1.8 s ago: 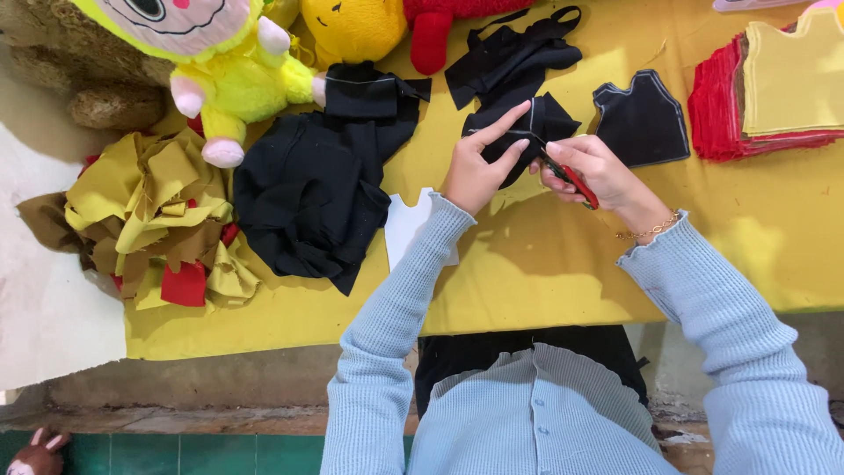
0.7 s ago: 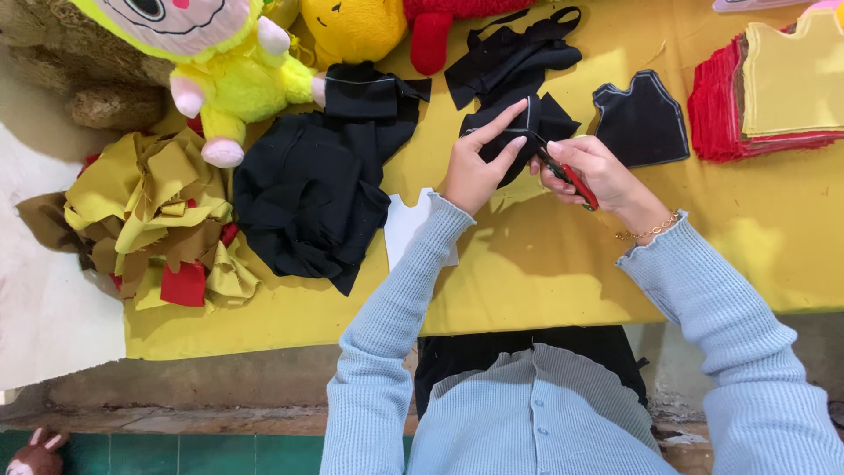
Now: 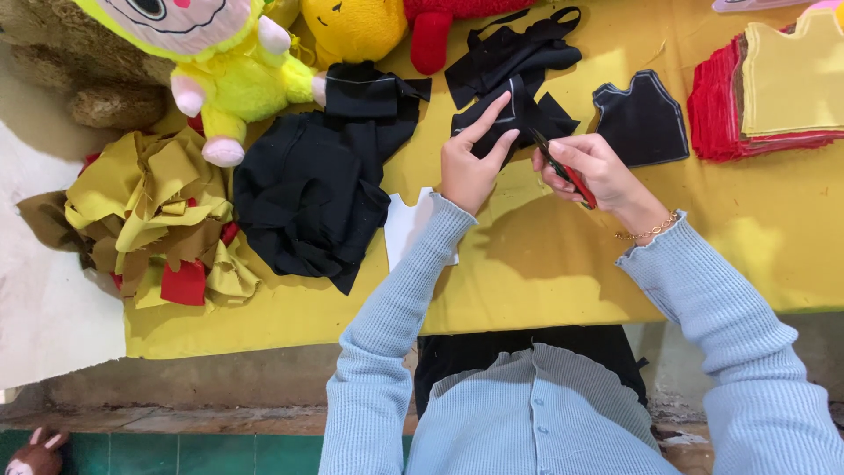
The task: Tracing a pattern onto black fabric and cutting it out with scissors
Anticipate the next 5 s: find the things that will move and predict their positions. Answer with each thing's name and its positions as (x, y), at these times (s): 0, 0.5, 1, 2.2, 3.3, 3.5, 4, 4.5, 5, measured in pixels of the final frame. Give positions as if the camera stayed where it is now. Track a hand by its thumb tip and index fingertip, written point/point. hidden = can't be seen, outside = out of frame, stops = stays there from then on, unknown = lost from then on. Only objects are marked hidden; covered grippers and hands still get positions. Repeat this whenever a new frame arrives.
left hand: (514, 132)/(506, 92) (525, 138)/(520, 99) (526, 141)/(528, 107) (533, 146)/(523, 107) (534, 148)/(524, 115) (534, 147)/(524, 115) (532, 138)/(523, 110) (531, 141)/(518, 102) (533, 153)/(520, 117)

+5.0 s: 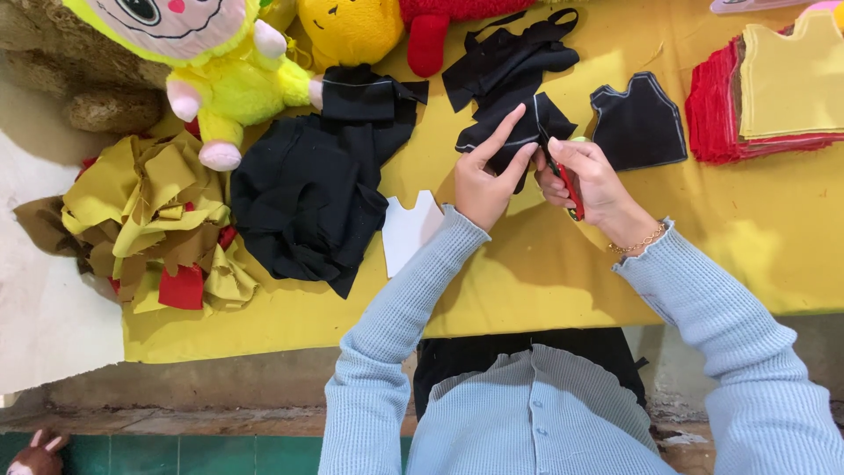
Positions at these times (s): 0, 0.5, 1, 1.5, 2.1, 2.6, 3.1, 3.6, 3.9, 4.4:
left hand: (530, 156)/(516, 120) (536, 151)/(532, 117) (530, 153)/(520, 114) (522, 146)/(525, 116) (528, 150)/(513, 111) (528, 150)/(515, 112) (529, 148)/(519, 112) (528, 144)/(520, 111) (526, 141)/(519, 109) (531, 146)/(536, 124)

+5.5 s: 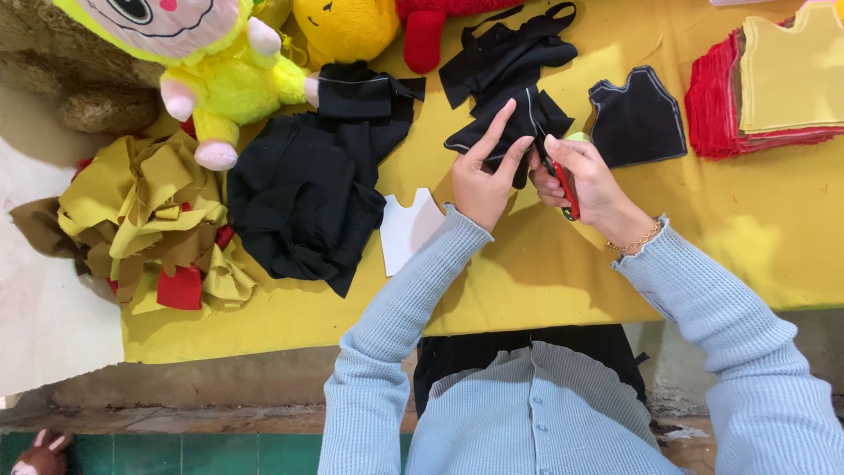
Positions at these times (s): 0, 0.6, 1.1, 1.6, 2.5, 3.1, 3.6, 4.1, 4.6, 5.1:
left hand: (522, 144)/(509, 112) (526, 143)/(518, 112) (525, 147)/(522, 119) (520, 146)/(507, 111) (534, 154)/(526, 116) (535, 155)/(524, 117) (536, 154)/(522, 114) (534, 149)/(519, 109) (534, 148)/(520, 112) (523, 144)/(515, 111)

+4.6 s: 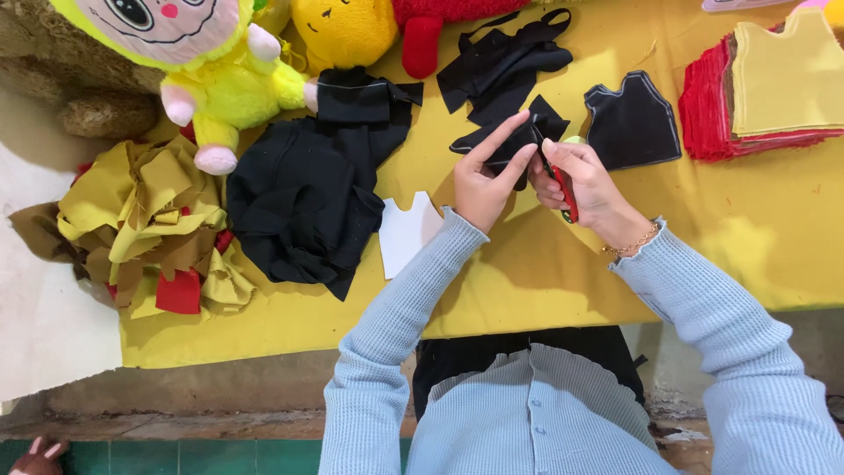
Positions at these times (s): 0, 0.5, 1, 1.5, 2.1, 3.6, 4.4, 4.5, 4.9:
red-handled scissors: (558, 177) (558, 177) (559, 175) (561, 173) (560, 173) (572, 154) (561, 164) stops
left hand: (531, 150)/(517, 114) (520, 146)/(512, 113) (528, 152)/(517, 116) (536, 153)/(521, 116) (534, 155)/(516, 118) (539, 156)/(525, 118) (515, 137)/(509, 98) (514, 133)/(514, 100) (508, 139)/(518, 111)
right hand: (546, 142)/(533, 168) (546, 142)/(531, 169) (553, 138)/(533, 165) (554, 136)/(535, 164) (553, 138)/(536, 164) (583, 124)/(555, 131) (561, 141)/(541, 141) (558, 145)/(540, 146) (557, 151)/(540, 150)

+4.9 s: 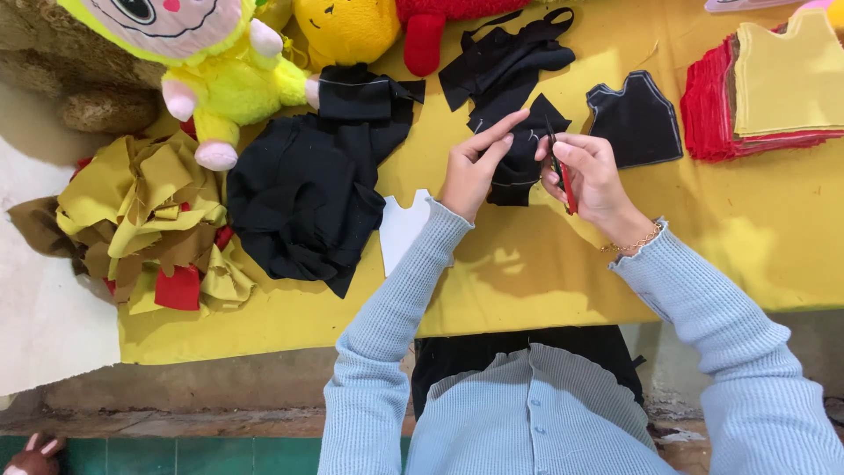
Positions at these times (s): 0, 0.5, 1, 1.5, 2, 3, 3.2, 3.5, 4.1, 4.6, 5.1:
black fabric piece with white traced outline: (520, 148) (502, 142) (499, 142) (499, 139) (491, 128) (499, 133) (501, 134) stops
red-handled scissors: (561, 168) (559, 164) (558, 164) (558, 163) (565, 160) (557, 177) stops
left hand: (511, 137)/(521, 110) (515, 134)/(522, 108) (524, 142)/(534, 124) (520, 137)/(520, 101) (508, 137)/(500, 89) (517, 142)/(508, 91) (518, 142)/(509, 94) (520, 138)/(504, 92) (522, 141)/(499, 95) stops
right hand: (559, 150)/(542, 149) (557, 146)/(539, 147) (556, 144)/(537, 147) (554, 145)/(535, 147) (564, 132)/(541, 149) (548, 142)/(534, 175) stops

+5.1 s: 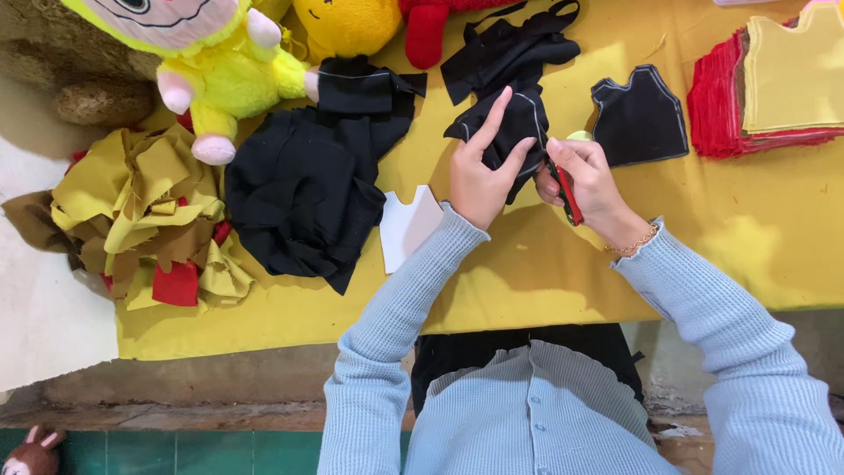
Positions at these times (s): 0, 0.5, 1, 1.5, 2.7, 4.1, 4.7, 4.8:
left hand: (532, 141)/(507, 91) (531, 140)/(505, 87) (519, 136)/(503, 84) (526, 142)/(506, 89) (523, 138)/(516, 98) (529, 142)/(514, 98) (536, 149)/(528, 104) (535, 149)/(530, 103)
right hand: (553, 142)/(537, 168) (552, 142)/(540, 169) (553, 139)/(538, 175) (552, 141)/(562, 180) (550, 142)/(534, 170) stops

